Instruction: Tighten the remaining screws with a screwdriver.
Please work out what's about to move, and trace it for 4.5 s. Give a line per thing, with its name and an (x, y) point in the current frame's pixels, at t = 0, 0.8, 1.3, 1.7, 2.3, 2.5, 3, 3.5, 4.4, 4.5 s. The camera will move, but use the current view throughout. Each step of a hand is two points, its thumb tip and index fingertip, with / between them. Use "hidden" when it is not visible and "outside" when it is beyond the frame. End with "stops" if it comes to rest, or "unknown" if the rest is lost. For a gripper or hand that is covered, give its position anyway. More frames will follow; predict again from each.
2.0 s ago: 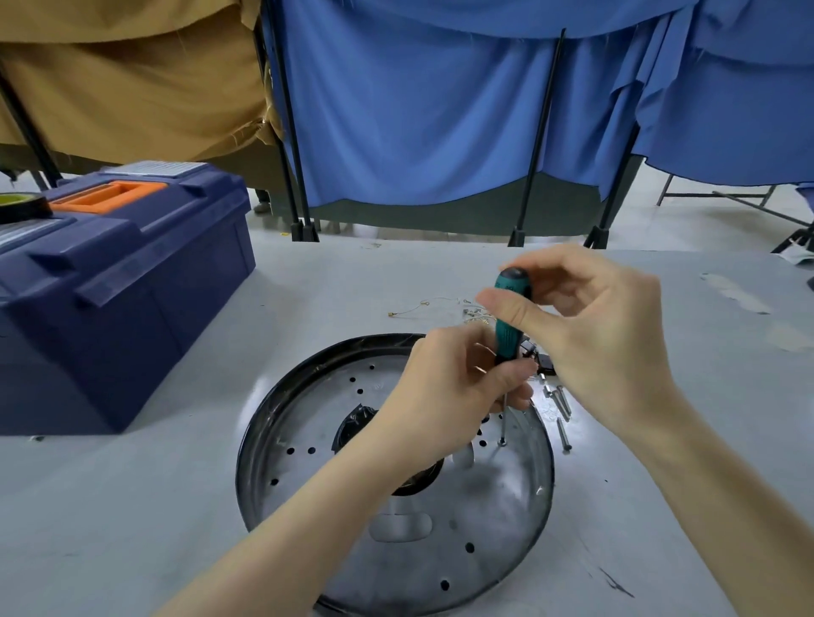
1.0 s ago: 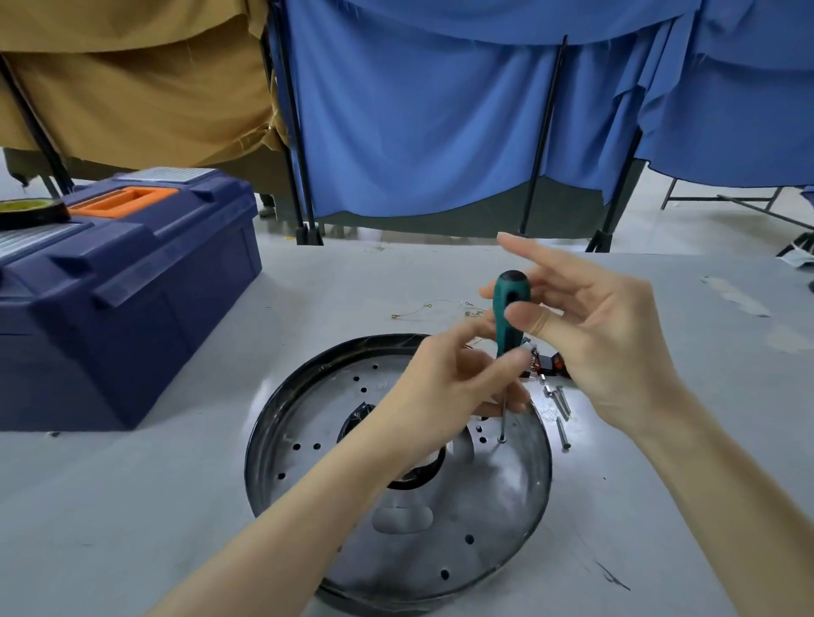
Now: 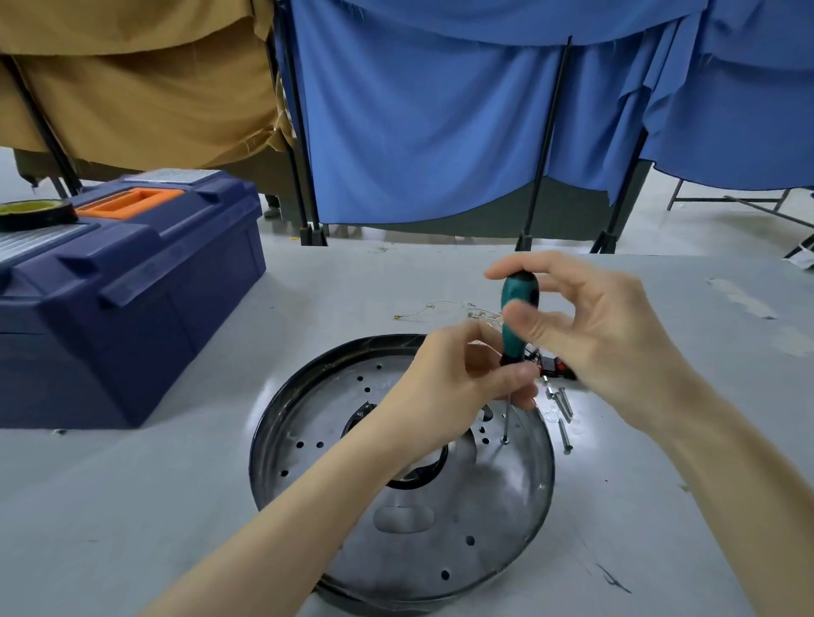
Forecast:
green-handled screwdriver: (514, 349) (517, 347) (516, 350) (526, 348) (618, 296) (570, 373) (567, 419) (564, 418) (562, 417) (556, 429)
round perforated metal plate: (402, 467) (402, 467) (402, 467) (402, 467) (402, 467) (402, 467) (400, 464) (400, 460) (382, 442) (378, 436)
black plastic ring base with handles: (402, 491) (402, 491) (402, 491) (402, 491) (402, 491) (402, 491) (402, 491) (402, 491) (384, 483) (379, 479)
left hand: (524, 363)/(512, 357) (529, 364)/(535, 342) (534, 371)/(515, 365) (533, 367)/(507, 347) (505, 457)/(503, 427) (505, 437)/(504, 423) (496, 430)/(481, 423) (495, 424)/(492, 416) (486, 416)/(486, 401) (485, 410)/(485, 395)
right hand: (495, 306)/(490, 274) (506, 315)/(502, 251) (491, 316)/(492, 262) (492, 313)/(502, 249) (594, 237)/(601, 230) (512, 366)/(530, 375) (515, 398)/(528, 410) (506, 388)/(525, 408) (492, 357)/(498, 403) (486, 377)/(500, 417)

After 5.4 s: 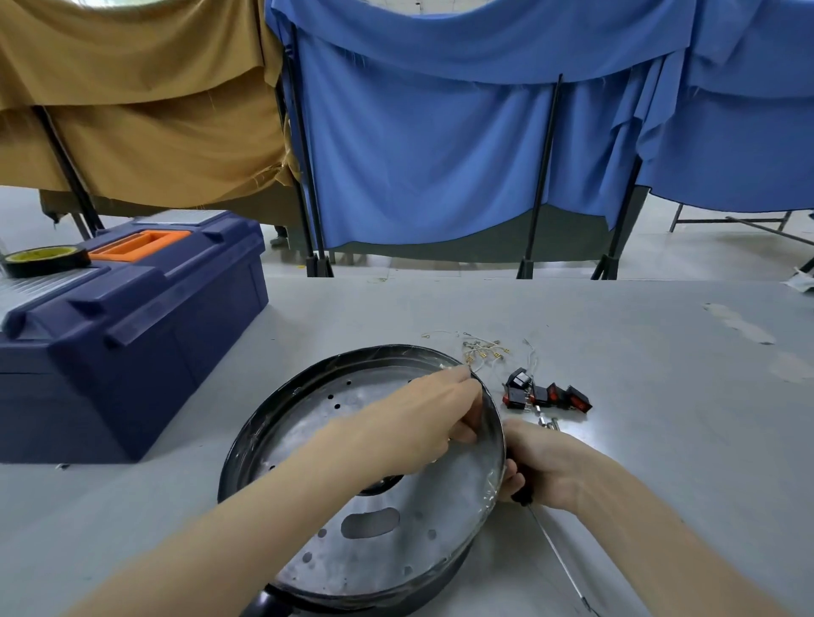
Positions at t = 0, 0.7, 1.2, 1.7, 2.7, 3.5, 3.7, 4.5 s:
green-handled screwdriver: (521, 490) (547, 471) (592, 357) (522, 373) (464, 369) (485, 370) (486, 374) (480, 371)
round perforated metal plate: (362, 472) (368, 489) stops
left hand: (454, 412)/(464, 409) (480, 425)/(470, 422) (479, 475)/(470, 437) (475, 470)/(474, 431) (499, 382)/(491, 372) (486, 385)/(505, 385) (505, 396)/(493, 383) (502, 391)/(495, 372)
right hand: (466, 454)/(484, 453) (489, 437)/(501, 456) (597, 261)/(605, 306) (527, 292)/(534, 345) (451, 318)/(447, 294) (490, 344)/(476, 291) (458, 344)/(467, 298) (466, 343)/(471, 285)

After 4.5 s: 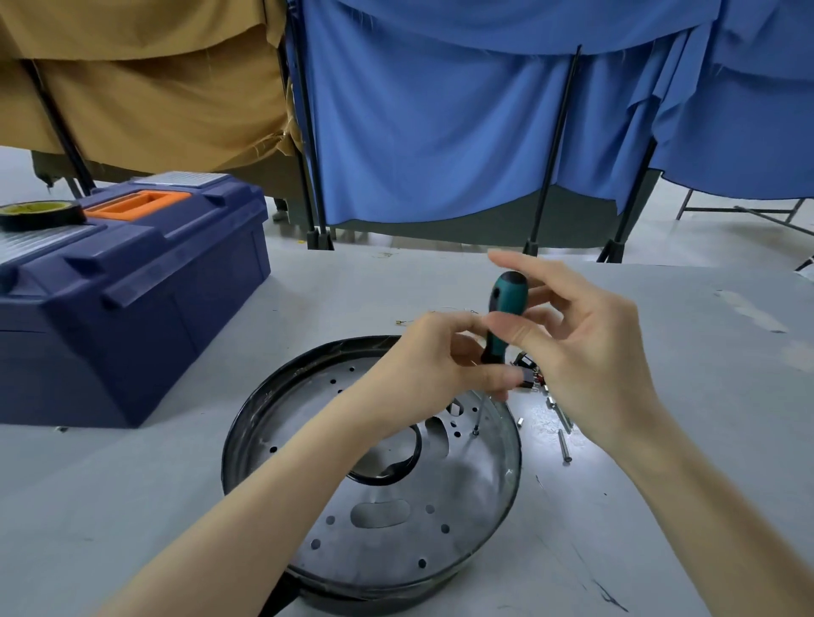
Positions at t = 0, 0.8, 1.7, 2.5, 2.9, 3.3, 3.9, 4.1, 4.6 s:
green-handled screwdriver: (496, 346) (511, 338) (558, 444) (609, 456) (593, 471) (577, 453) (570, 451) (584, 449) (566, 444)
round perforated metal plate: (373, 464) (373, 464) (374, 461) (374, 459) (330, 404) (361, 439) (363, 456) stops
long silver screw: (474, 433) (474, 433) hidden (530, 424) (513, 449) (523, 454) (523, 454) (523, 454) (517, 449)
left hand: (518, 368)/(509, 348) (486, 424)/(475, 380) (488, 393)/(480, 396) (534, 555)/(489, 498) (430, 458)/(385, 448) (412, 541)/(397, 533) (480, 471)/(475, 443) (487, 478)/(479, 439) (492, 464)/(471, 434)
right hand: (484, 316)/(493, 254) (514, 300)/(514, 244) (500, 395)/(485, 411) (539, 446)/(558, 452) (530, 462)/(555, 464) (494, 387)/(510, 419) (498, 408)/(505, 428) (491, 387)/(504, 417) (498, 421)/(524, 439)

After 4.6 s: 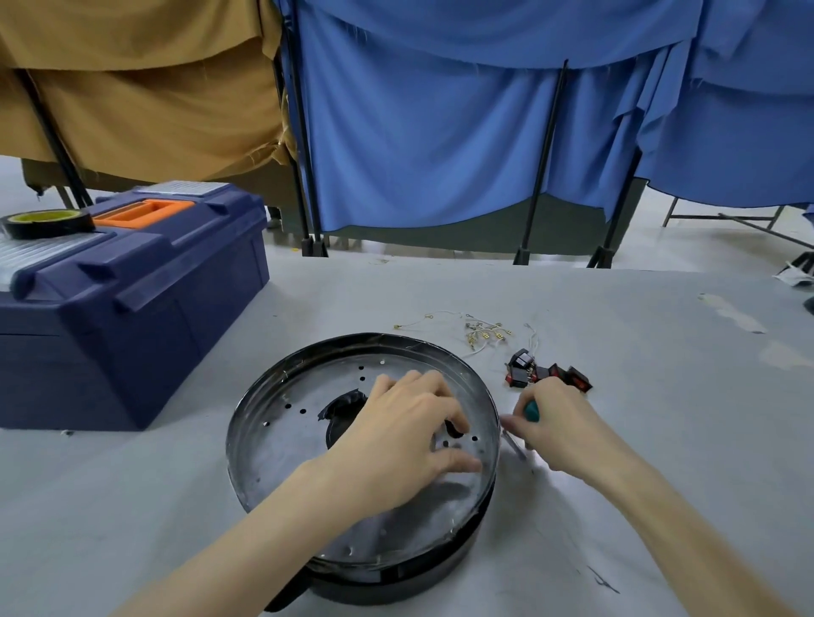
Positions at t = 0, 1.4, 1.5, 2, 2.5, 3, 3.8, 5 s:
green-handled screwdriver: (560, 439) (565, 421) (555, 426) (568, 455) (564, 455) (561, 455) (544, 404) (532, 414)
round perforated metal plate: (364, 449) (362, 452) (362, 452) (362, 451) (363, 451) (362, 452) (357, 428) (355, 425)
long silver screw: (514, 444) (510, 364) (496, 371) hidden hidden hidden hidden hidden
left hand: (491, 456)/(470, 430) (503, 384)/(516, 365) (494, 382)/(499, 371) (430, 410)/(467, 419) (453, 412)/(475, 420) (444, 411)/(466, 413) (459, 387)/(474, 395) (457, 403)/(441, 419)
right hand: (495, 418)/(520, 436) (495, 377)/(493, 364) (493, 368)/(490, 362) (488, 409)/(484, 426) (490, 413)/(492, 433) (492, 410)/(491, 432) (480, 366)/(493, 378) (479, 380)/(480, 380)

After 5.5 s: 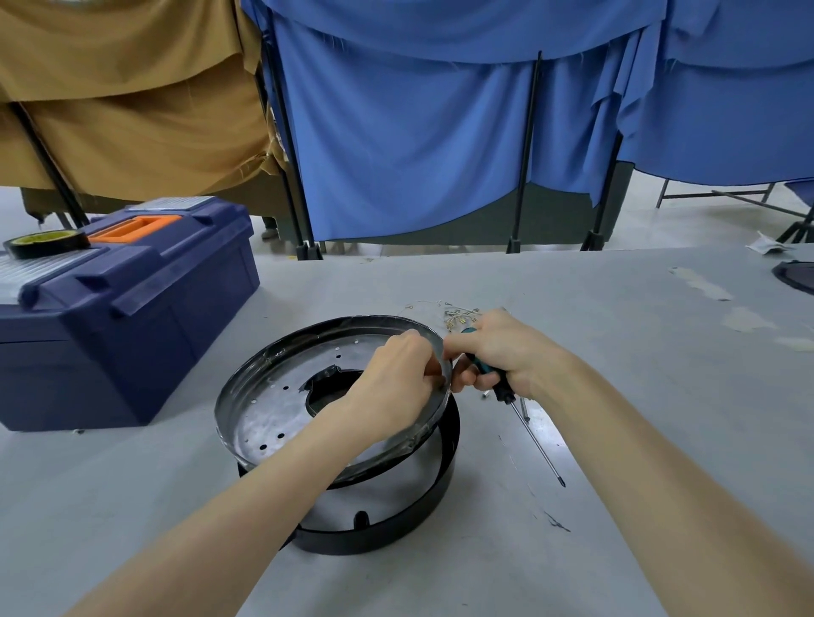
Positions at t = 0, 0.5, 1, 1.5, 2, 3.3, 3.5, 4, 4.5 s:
green-handled screwdriver: (499, 384) (518, 408) (525, 414) (522, 413) (518, 421) (479, 394) (471, 377) (468, 346) (423, 321)
round perforated metal plate: (333, 401) (343, 423) (340, 425) (341, 429) (341, 417) (327, 362) (329, 349) (298, 320) (276, 309)
black plastic ring base with handles: (348, 453) (348, 453) (348, 453) (348, 453) (344, 440) (337, 395) (339, 383) (320, 354) (321, 342)
left hand: (426, 376)/(428, 390) (448, 404)/(451, 405) (419, 404)/(440, 415) (456, 399)/(438, 430) (421, 470)/(438, 420) (367, 437)/(409, 375) (373, 418)/(396, 373) (357, 336)/(359, 302) (295, 298)/(313, 278)
right hand: (448, 358)/(448, 358) (462, 384)/(469, 393) (454, 380)/(470, 390) (453, 378)/(464, 391) (467, 384)/(479, 391) (434, 345)/(435, 363) (433, 329)/(436, 338) (414, 274)/(419, 297) (384, 262)/(389, 264)

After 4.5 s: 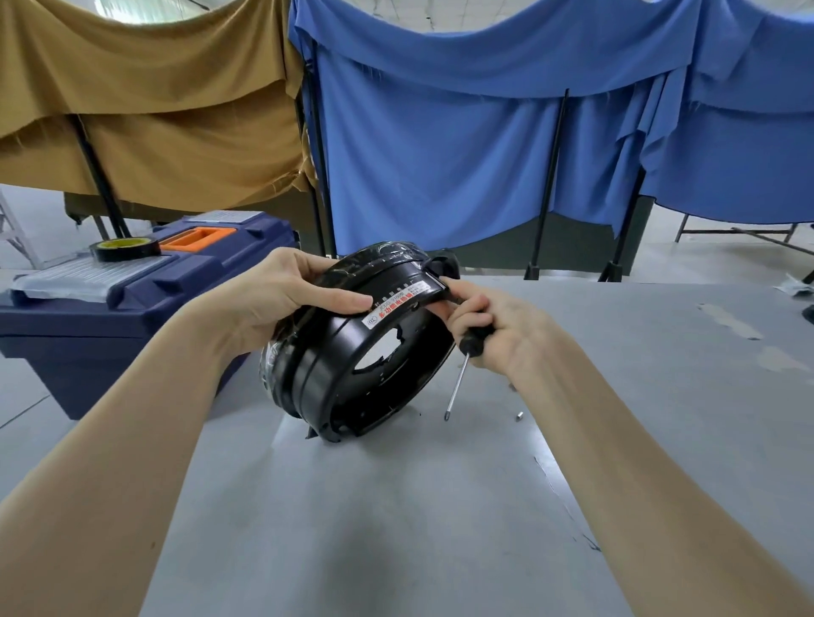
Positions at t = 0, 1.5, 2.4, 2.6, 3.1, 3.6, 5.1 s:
green-handled screwdriver: (473, 341) (536, 439) (532, 430) (545, 422) (526, 328) (517, 339) (466, 352)
round perforated metal plate: (341, 322) (384, 402) (381, 406) stops
black plastic ring base with handles: (379, 355) (384, 421) (382, 431) stops
left hand: (366, 313)/(378, 295) (485, 436)/(462, 437) (455, 453)/(477, 420) (461, 459)/(479, 409) (460, 459)/(475, 407) (459, 456)/(474, 408) (476, 367)/(473, 352)
right hand: (438, 284)/(445, 286) (477, 402)/(484, 403) (469, 400)/(484, 395) (458, 368)/(483, 395) (542, 245)/(545, 279) (528, 264)/(532, 300) (458, 309)/(450, 299)

